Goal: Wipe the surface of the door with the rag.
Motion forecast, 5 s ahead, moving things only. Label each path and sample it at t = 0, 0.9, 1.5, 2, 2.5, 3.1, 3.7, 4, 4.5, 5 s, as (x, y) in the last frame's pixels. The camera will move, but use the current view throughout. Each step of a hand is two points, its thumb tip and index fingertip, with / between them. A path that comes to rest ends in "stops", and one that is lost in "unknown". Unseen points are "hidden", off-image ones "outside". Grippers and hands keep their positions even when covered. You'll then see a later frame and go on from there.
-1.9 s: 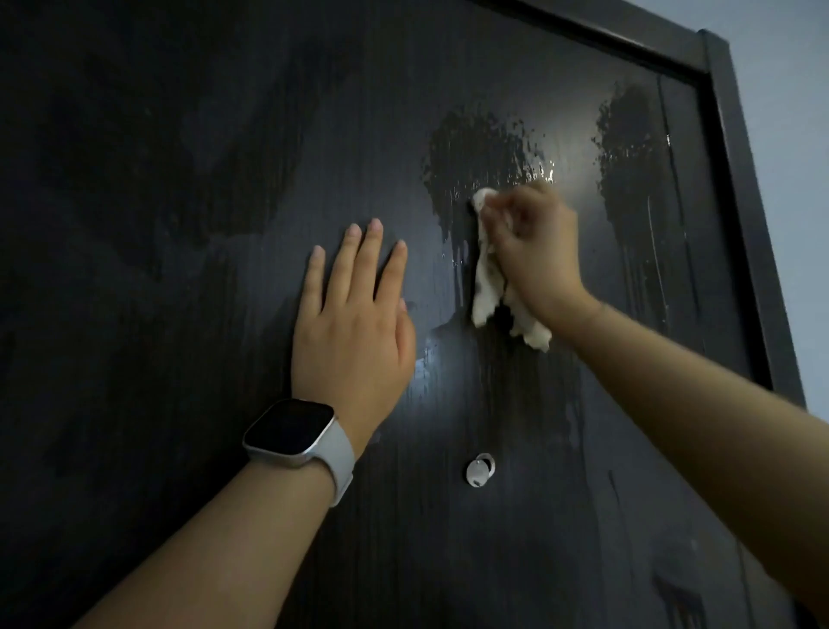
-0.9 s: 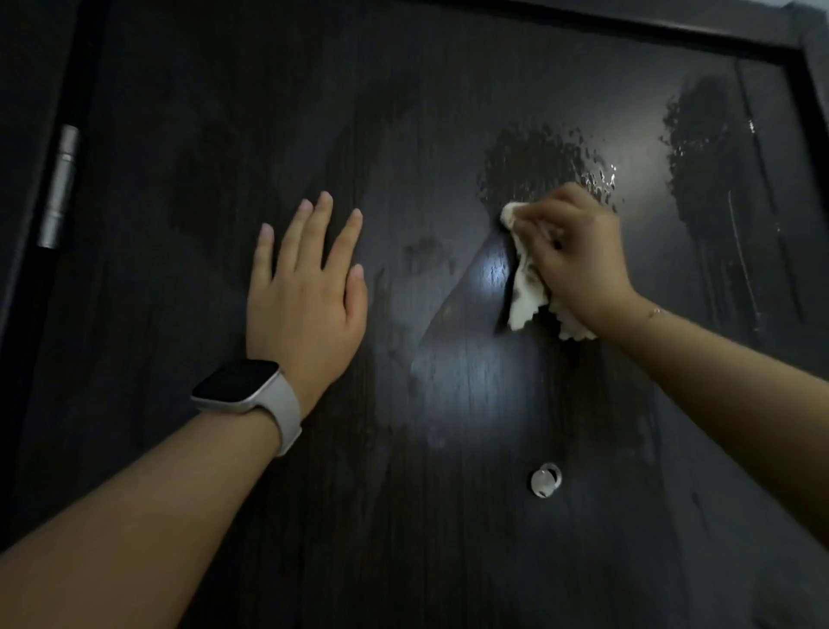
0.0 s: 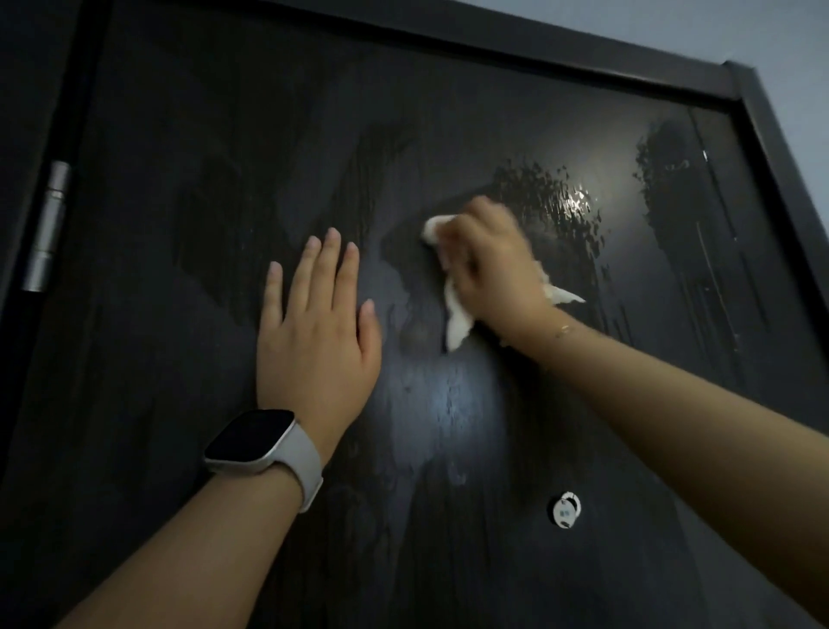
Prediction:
white rag: (461, 291) (553, 188) (430, 163) (489, 129) (491, 124) (534, 150) (646, 167) (579, 148) (649, 141) (577, 128)
left hand: (362, 300)/(340, 245) (362, 299)/(338, 244) (371, 234)/(351, 205) (392, 208)/(374, 170) (393, 206)/(373, 170) (486, 200)/(468, 165) (588, 210)/(563, 177) (590, 204)/(560, 168) (589, 207)/(565, 166) (589, 205)/(567, 164)
right hand: (455, 243)/(450, 245) (572, 147)/(574, 148) (441, 115)/(432, 99) (509, 97)/(510, 83) (513, 90)/(504, 76) (556, 106)/(540, 98) (669, 138)/(657, 124) (594, 106)/(585, 94) (669, 112)/(664, 100) (589, 83)/(579, 79)

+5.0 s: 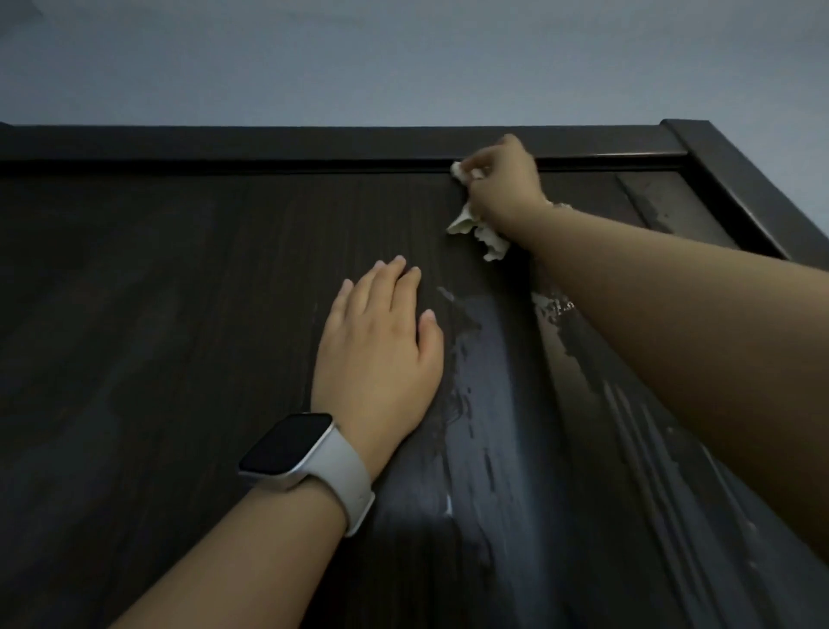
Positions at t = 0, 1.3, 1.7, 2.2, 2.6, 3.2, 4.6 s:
white rag: (474, 219) (608, 296) (690, 431) (643, 276) (721, 394) (659, 278) (702, 269)
left hand: (427, 308)/(413, 260) (522, 372)/(498, 319) (521, 370)/(494, 318) (520, 374)/(495, 321) (520, 375)/(494, 321) (648, 314)/(608, 274) (648, 315)/(606, 274)
right hand: (466, 172)/(460, 171) (581, 247)/(564, 238) (656, 372)/(625, 358) (625, 228)/(613, 220) (697, 331)/(675, 317) (660, 228)/(640, 222) (690, 226)/(669, 218)

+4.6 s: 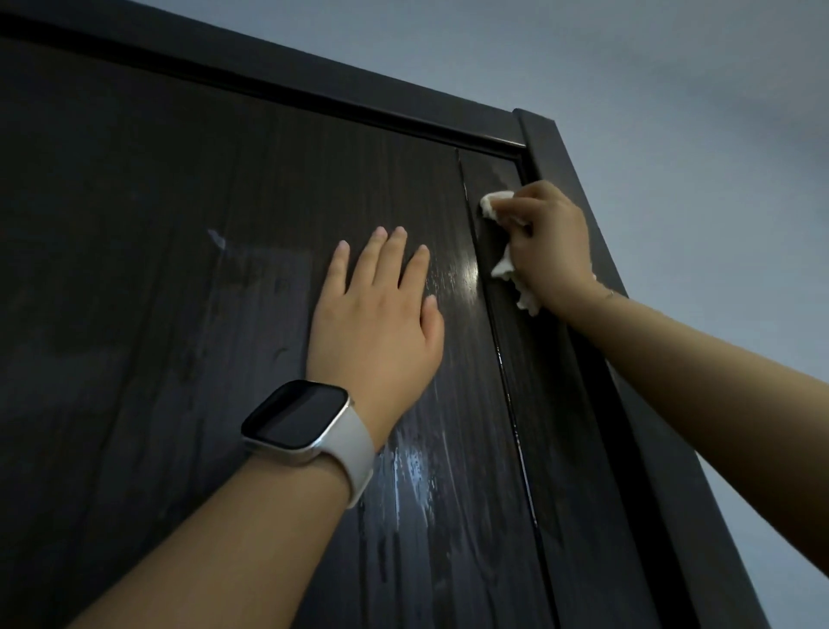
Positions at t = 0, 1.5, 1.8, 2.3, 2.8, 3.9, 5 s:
white rag: (510, 258) (561, 425) outside (610, 396) (640, 612) (467, 515) (504, 621)
left hand: (429, 293)/(412, 247) (422, 302)/(419, 265) (464, 368)/(457, 318) (469, 445)/(453, 373) (468, 443)/(452, 370) (341, 474)/(344, 393) (342, 476)/(345, 394)
right hand: (505, 214)/(492, 204) (535, 369)/(499, 355) outside/(550, 586) (590, 333)/(558, 326) (643, 557)/(595, 530) (440, 430)/(449, 438) (481, 505)/(484, 533)

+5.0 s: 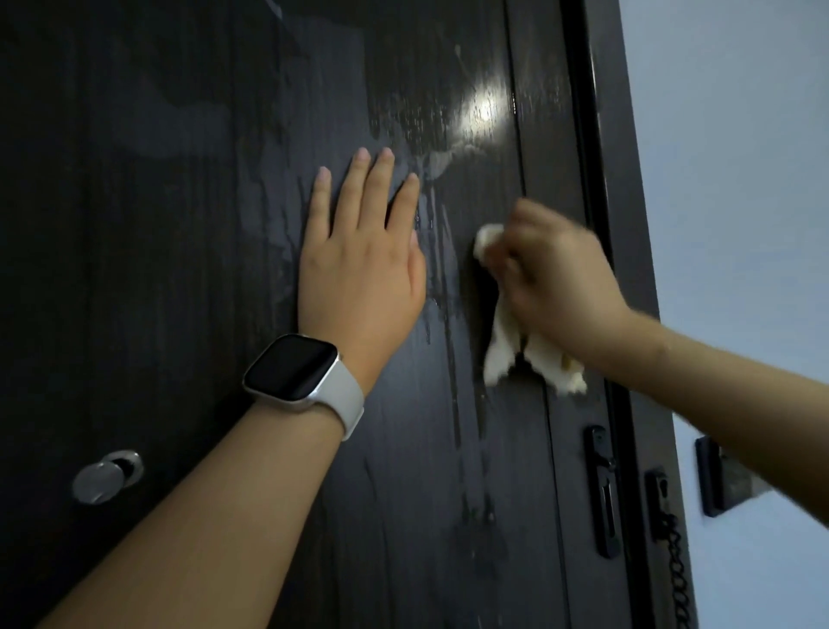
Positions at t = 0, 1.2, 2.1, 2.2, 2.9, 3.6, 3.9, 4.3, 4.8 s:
white rag: (510, 319) (412, 321) (395, 189) (397, 150) (312, 122) (264, 306) (309, 324) (332, 558) (386, 453)
left hand: (407, 227)/(402, 170) (271, 210)/(266, 143) (212, 182)/(218, 124) (172, 182)/(173, 117) (167, 191)/(172, 124) (138, 205)/(145, 135) (149, 268)/(151, 192) (173, 321)/(161, 247) (270, 443)/(267, 369)
right hand: (501, 255)/(503, 270) (393, 258)/(386, 259) (380, 111)/(372, 115) (405, 71)/(395, 74) (303, 36)/(290, 35) (216, 248)/(202, 238) (271, 260)/(260, 255) (300, 517)/(259, 491) (389, 380)/(373, 363)

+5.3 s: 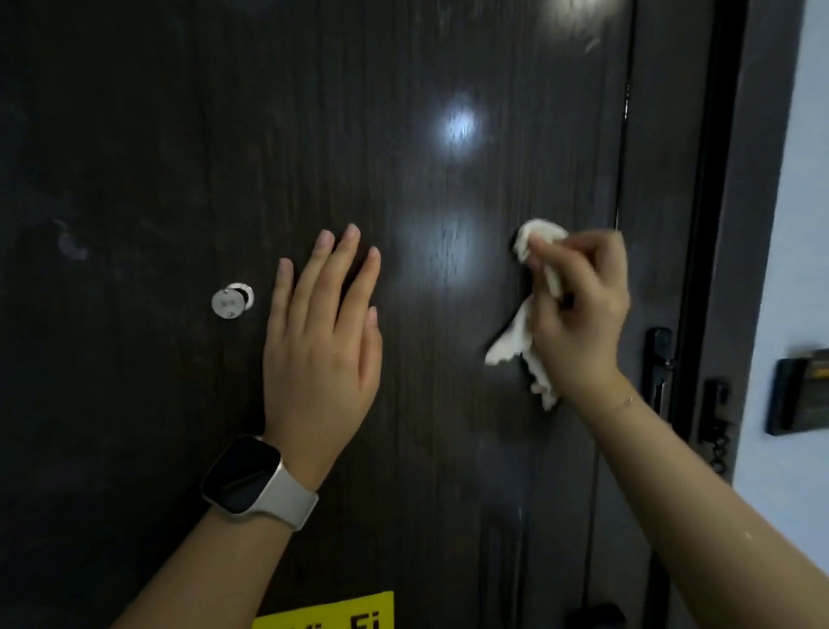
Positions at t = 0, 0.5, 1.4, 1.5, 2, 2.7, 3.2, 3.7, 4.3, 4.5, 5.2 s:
white rag: (527, 322) (548, 463) (577, 543) (573, 523) outside (520, 600) (526, 619) outside outside (486, 521) (479, 462)
left hand: (362, 305)/(363, 247) (449, 384)/(453, 327) (449, 381)/(452, 329) (451, 391)/(454, 337) (455, 446)/(458, 397) (452, 446)/(455, 397) (452, 448)/(456, 400) (450, 452)/(457, 404) (405, 514)/(376, 458) (403, 523)/(376, 459) (406, 525)/(375, 458)
right hand: (549, 261)/(537, 241) (555, 416)/(547, 391) (581, 486)/(581, 473) (577, 463)/(581, 454) (523, 600)/(536, 611) (516, 535)/(535, 552) (518, 551)/(533, 567) (504, 576)/(516, 581) (474, 578)/(479, 590) (489, 454)/(496, 464) (471, 400)/(467, 397)

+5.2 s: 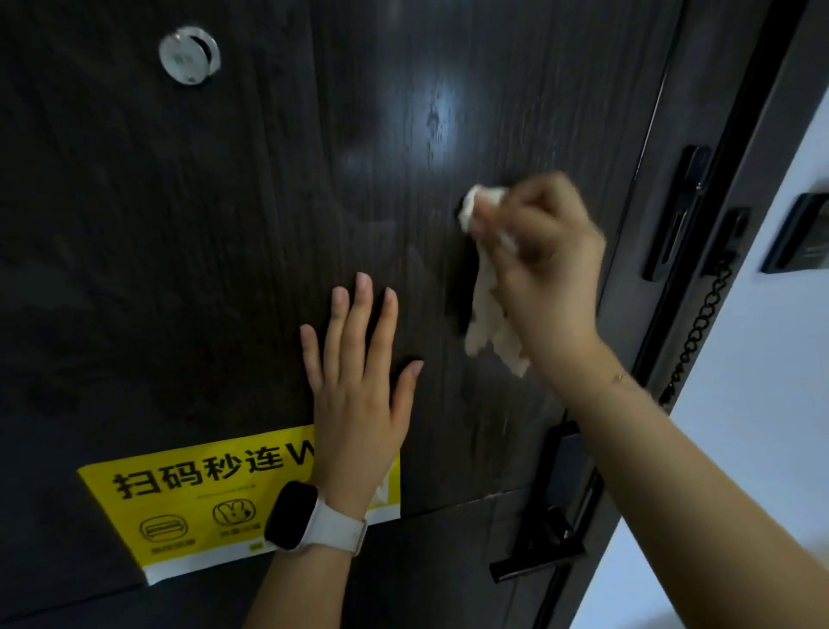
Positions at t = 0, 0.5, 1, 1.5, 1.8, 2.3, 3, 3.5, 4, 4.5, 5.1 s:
white rag: (490, 285) (527, 421) (479, 509) (495, 481) (494, 461) (492, 447) (492, 490) (485, 497) (505, 494) (471, 523) (476, 469)
left hand: (411, 351)/(380, 285) (409, 376)/(374, 315) (441, 409)/(403, 340) (447, 413)/(407, 338) (445, 412)/(406, 336) (443, 408)/(405, 338) (441, 412)/(403, 341) (406, 476)/(370, 404) (394, 471)/(372, 408) stops
right hand: (485, 221)/(481, 219) (524, 373)/(517, 371) (478, 477)/(471, 465) (504, 440)/(508, 436) (512, 420)/(516, 412) (508, 409)/(514, 399) (494, 453)/(496, 439) (497, 478)/(502, 461) (526, 475)/(525, 469) (496, 496)/(492, 490) (496, 442)/(491, 439)

